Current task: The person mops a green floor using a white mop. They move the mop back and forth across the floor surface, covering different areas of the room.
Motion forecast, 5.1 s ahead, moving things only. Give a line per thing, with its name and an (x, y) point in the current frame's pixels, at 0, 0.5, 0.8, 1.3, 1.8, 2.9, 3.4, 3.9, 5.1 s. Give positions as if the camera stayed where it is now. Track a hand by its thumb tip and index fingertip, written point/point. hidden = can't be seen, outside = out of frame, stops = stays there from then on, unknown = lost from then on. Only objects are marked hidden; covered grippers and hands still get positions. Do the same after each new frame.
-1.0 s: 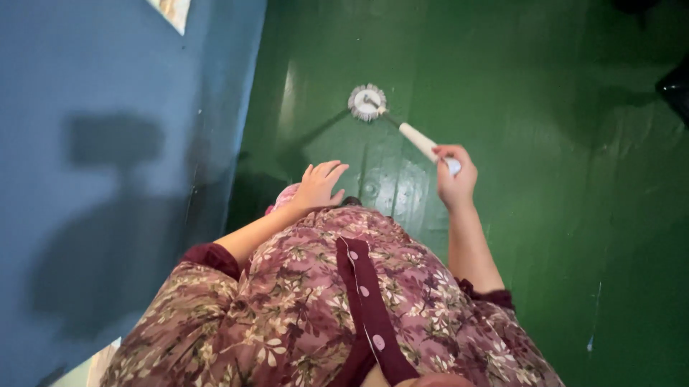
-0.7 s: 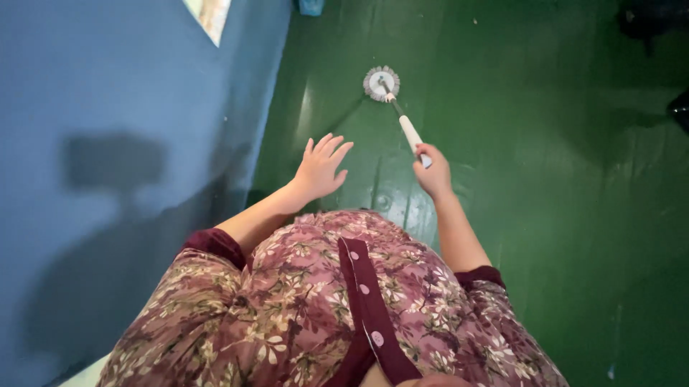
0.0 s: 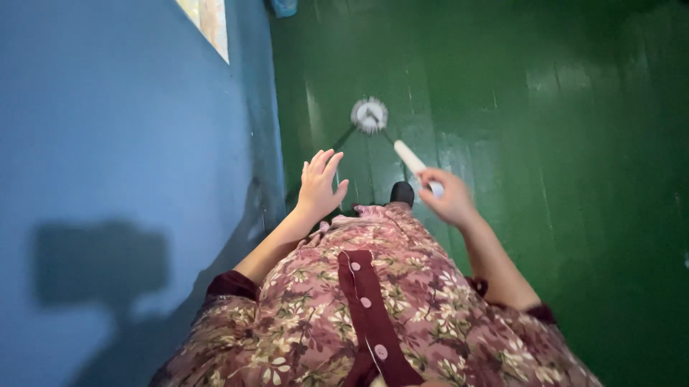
white spin mop: (398, 145) (406, 143) (420, 76) (425, 73) (401, 182) (434, 203) (446, 159) (437, 157) (432, 185)
left hand: (344, 184)/(340, 155) (348, 178)/(344, 148) (340, 170)/(330, 142) (353, 172)/(339, 147) (373, 196)/(372, 169) (382, 210)/(382, 184) (376, 206)/(375, 181) (379, 202)/(380, 176) (389, 213)/(392, 184)
right hand: (422, 194)/(424, 187) (434, 197)/(436, 195) (432, 113)/(434, 110) (431, 110)/(429, 106) (425, 234)/(425, 231) (485, 273)/(478, 266) (467, 211)/(464, 207) (456, 206)/(453, 200) (457, 241)/(454, 235)

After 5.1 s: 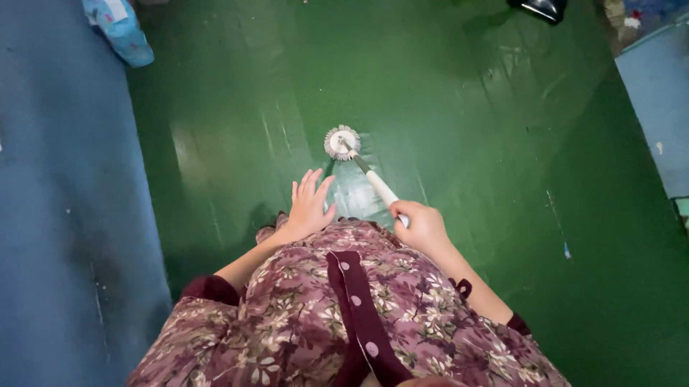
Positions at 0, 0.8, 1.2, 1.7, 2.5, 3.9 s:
white spin mop: (369, 174) (375, 148) (391, 186) (398, 108) (347, 160) (376, 160)
left hand: (332, 207)/(333, 178) (335, 206)/(337, 176) (303, 171)/(294, 140) (309, 188)/(299, 157) (317, 191)/(308, 162) (303, 171)/(299, 141)
right hand: (397, 224)/(394, 219) (406, 195)/(401, 190) (447, 241)/(440, 236) (407, 158)/(404, 158) (386, 202)/(381, 197) (409, 207)/(410, 189)

